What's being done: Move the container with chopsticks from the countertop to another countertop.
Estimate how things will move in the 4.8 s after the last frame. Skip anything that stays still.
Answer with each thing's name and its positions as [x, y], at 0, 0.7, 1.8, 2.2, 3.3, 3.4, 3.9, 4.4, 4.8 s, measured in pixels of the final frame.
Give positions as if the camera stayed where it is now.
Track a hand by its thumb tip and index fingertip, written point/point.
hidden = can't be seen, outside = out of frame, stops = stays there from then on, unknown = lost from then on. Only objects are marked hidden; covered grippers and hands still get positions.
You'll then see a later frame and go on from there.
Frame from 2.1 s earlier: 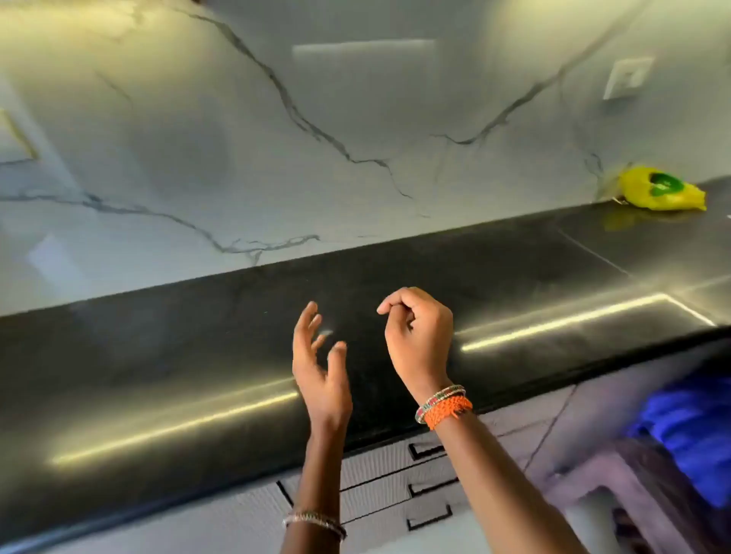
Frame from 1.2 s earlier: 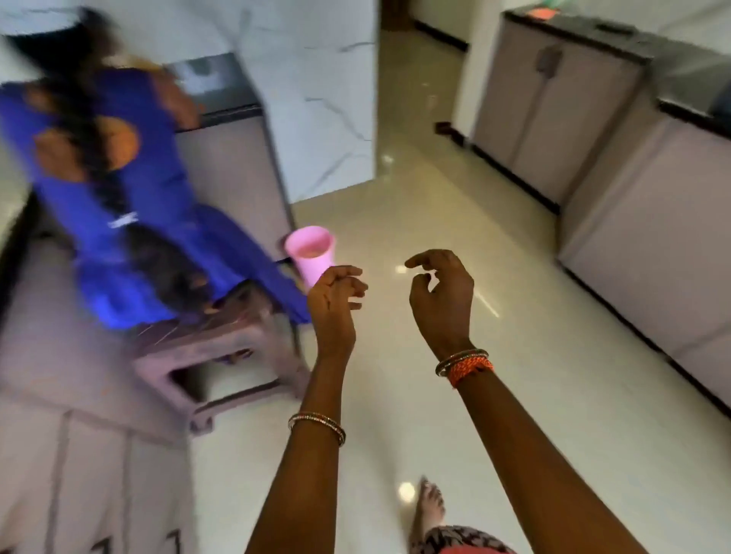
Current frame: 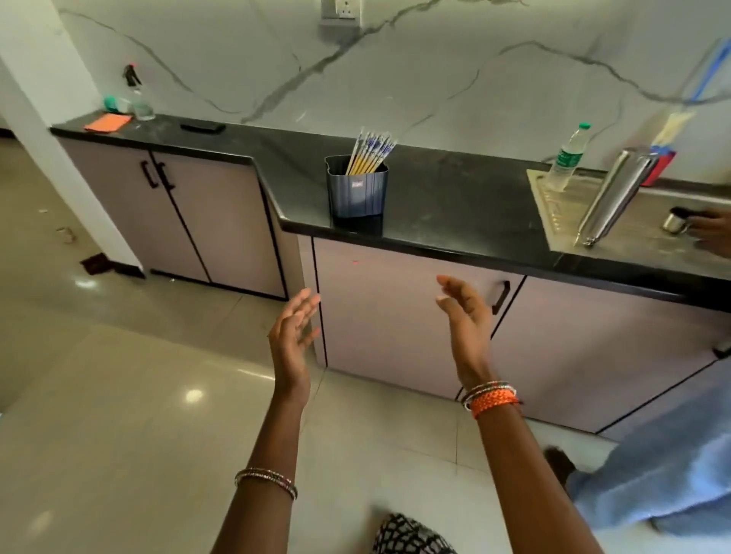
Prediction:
dark ribbed plastic container: [356, 191] [356, 191] [356, 190] [349, 180] outside outside hidden hidden hidden
left hand: [299, 312]/[310, 287] [319, 169]/[316, 169] [319, 179]/[332, 177] [317, 166]/[336, 163] outside unknown
right hand: [438, 295]/[436, 275] [398, 160]/[390, 160] [381, 164]/[368, 173] [373, 153]/[359, 163] outside outside unknown

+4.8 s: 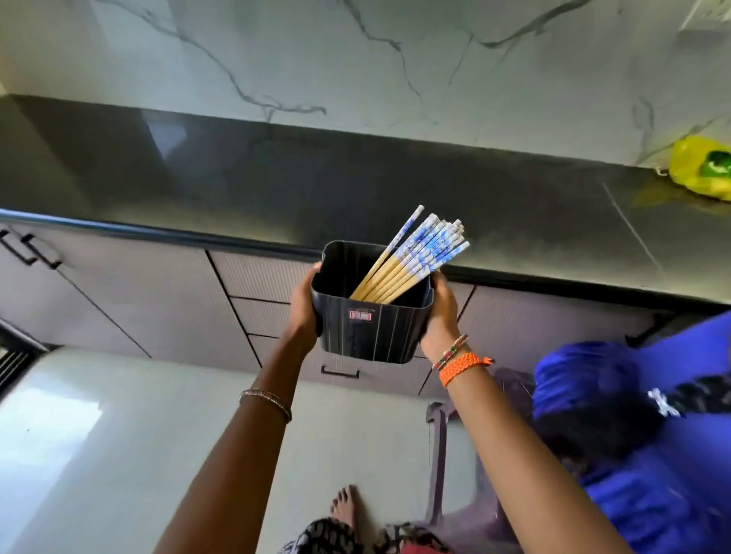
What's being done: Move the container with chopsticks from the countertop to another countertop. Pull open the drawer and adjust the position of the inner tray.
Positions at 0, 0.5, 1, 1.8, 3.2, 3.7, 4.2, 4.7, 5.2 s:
dark ribbed plastic container: [371, 306] [359, 202] [362, 190] stops
kitchen drawer with black handle: [291, 282] [291, 282] [291, 282] [325, 283] [306, 369] [311, 379] stops
white slotted plastic tray: hidden hidden hidden hidden [296, 305] [296, 305] [316, 289] [308, 345] [303, 413]
left hand: [323, 270]/[344, 275] [323, 165]/[341, 177] [302, 175]/[314, 173] [323, 293]/[326, 293] [273, 479]/[284, 466] [282, 400]/[291, 386] [278, 304]/[292, 298] [244, 364]/[260, 363] [242, 417]/[256, 420]
right hand: [424, 263]/[405, 264] [393, 168]/[386, 168] [406, 176]/[401, 172] [344, 294]/[344, 292] [303, 463]/[300, 459] [325, 402]/[319, 398] [360, 320]/[354, 313] [372, 376]/[355, 373] [361, 438]/[343, 433]

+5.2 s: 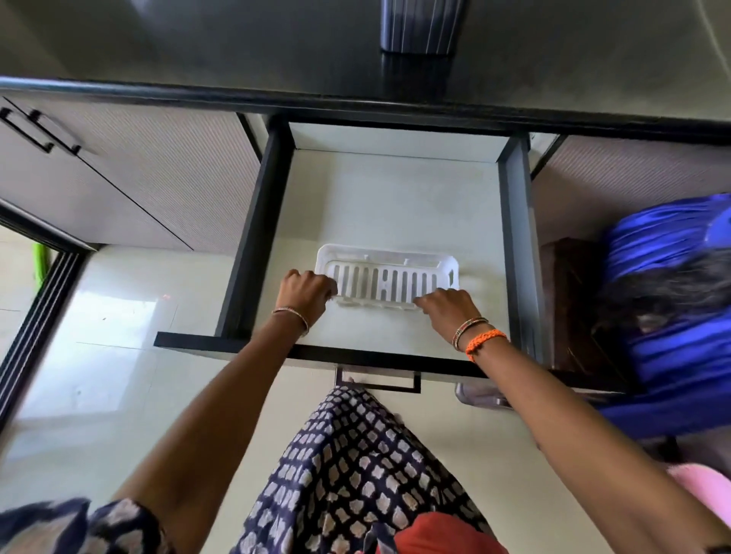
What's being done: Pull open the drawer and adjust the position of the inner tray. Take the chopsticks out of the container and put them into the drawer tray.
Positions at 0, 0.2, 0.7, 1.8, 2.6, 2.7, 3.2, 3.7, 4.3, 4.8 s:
small bunch of blue-topped wooden chopsticks: hidden hidden hidden outside outside [494, 6] [388, 265] [389, 296] [383, 306] [382, 309]
left hand: [320, 287]/[333, 290] [321, 290]/[331, 293] [321, 296]/[334, 300] outside outside [423, 28]/outside [374, 265]/[376, 259] [323, 293]/[317, 296] [321, 301]/[324, 303] [320, 300]/[320, 297]
right hand: [441, 300]/[419, 298] [442, 304]/[416, 300] [446, 314]/[423, 312] outside outside outside [388, 268]/[374, 249] [389, 297]/[380, 292] [383, 304]/[380, 299] [395, 299]/[380, 299]

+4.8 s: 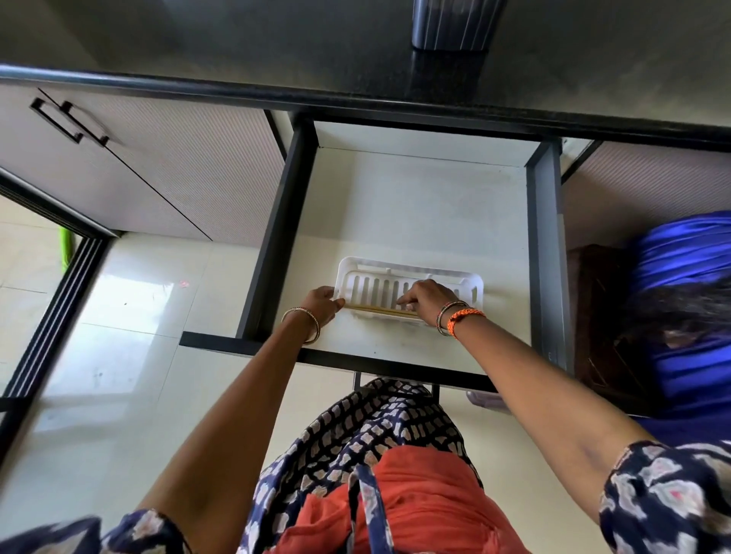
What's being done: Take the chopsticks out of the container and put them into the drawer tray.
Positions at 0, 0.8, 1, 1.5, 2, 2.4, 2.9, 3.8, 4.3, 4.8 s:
small bunch of blue-topped wooden chopsticks: hidden hidden outside outside [443, 210] [421, 277] [403, 293] [400, 298] [403, 307] [403, 307]
left hand: [341, 301]/[341, 297] outside outside outside [336, 235]/[335, 219] [341, 292]/[339, 283] [340, 290]/[344, 293] [344, 287]/[347, 291] [336, 262]/[332, 252] outside
right hand: [416, 303]/[400, 301] outside outside outside [511, 193]/[507, 189] [477, 271]/[472, 268] [456, 289]/[450, 284] [411, 300]/[392, 282] [420, 255]/[395, 250] outside

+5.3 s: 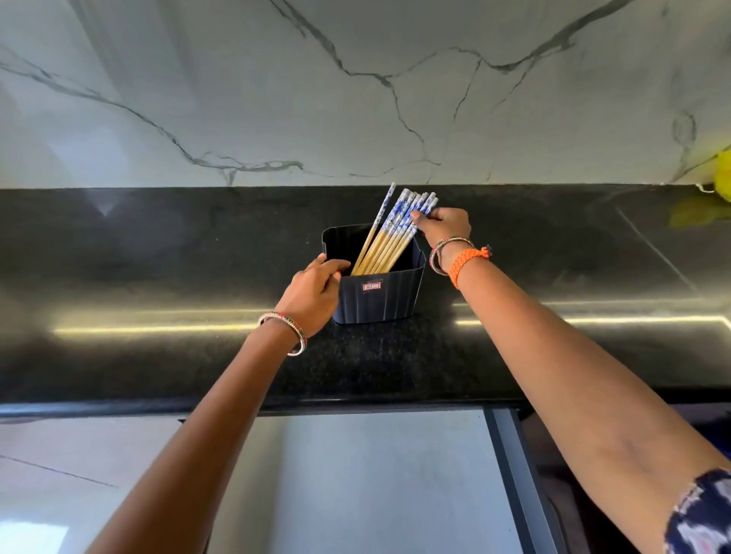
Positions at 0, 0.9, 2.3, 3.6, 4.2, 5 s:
small bunch of blue-topped wooden chopsticks: [407, 236] [410, 414] outside outside outside outside
left hand: [336, 271]/[350, 261] [277, 516]/[299, 491] outside outside [320, 321]/[333, 285] [322, 293]/[328, 258]
right hand: [412, 214]/[415, 227] [482, 415]/[485, 436] outside outside [440, 261]/[430, 252] [438, 190]/[434, 193]

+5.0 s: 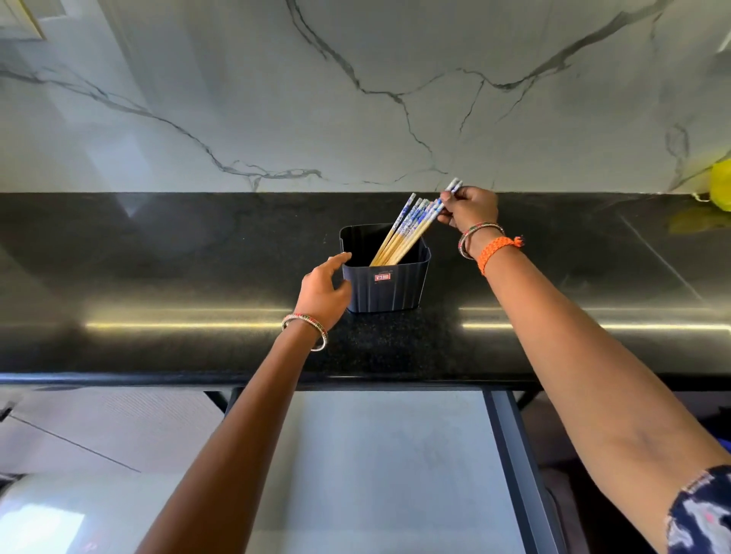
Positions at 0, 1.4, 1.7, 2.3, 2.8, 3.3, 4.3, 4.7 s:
small bunch of blue-topped wooden chopsticks: [421, 225] outside outside outside outside outside hidden hidden
small bunch of blue-topped wooden chopsticks: hidden hidden hidden hidden hidden hidden [412, 238] [425, 227]
left hand: [342, 280]/[347, 252] outside outside outside outside outside [352, 279]/[338, 244] [358, 284]/[363, 261]
right hand: [443, 196]/[439, 199] outside outside outside outside outside [421, 216]/[428, 225] [435, 204]/[436, 212]

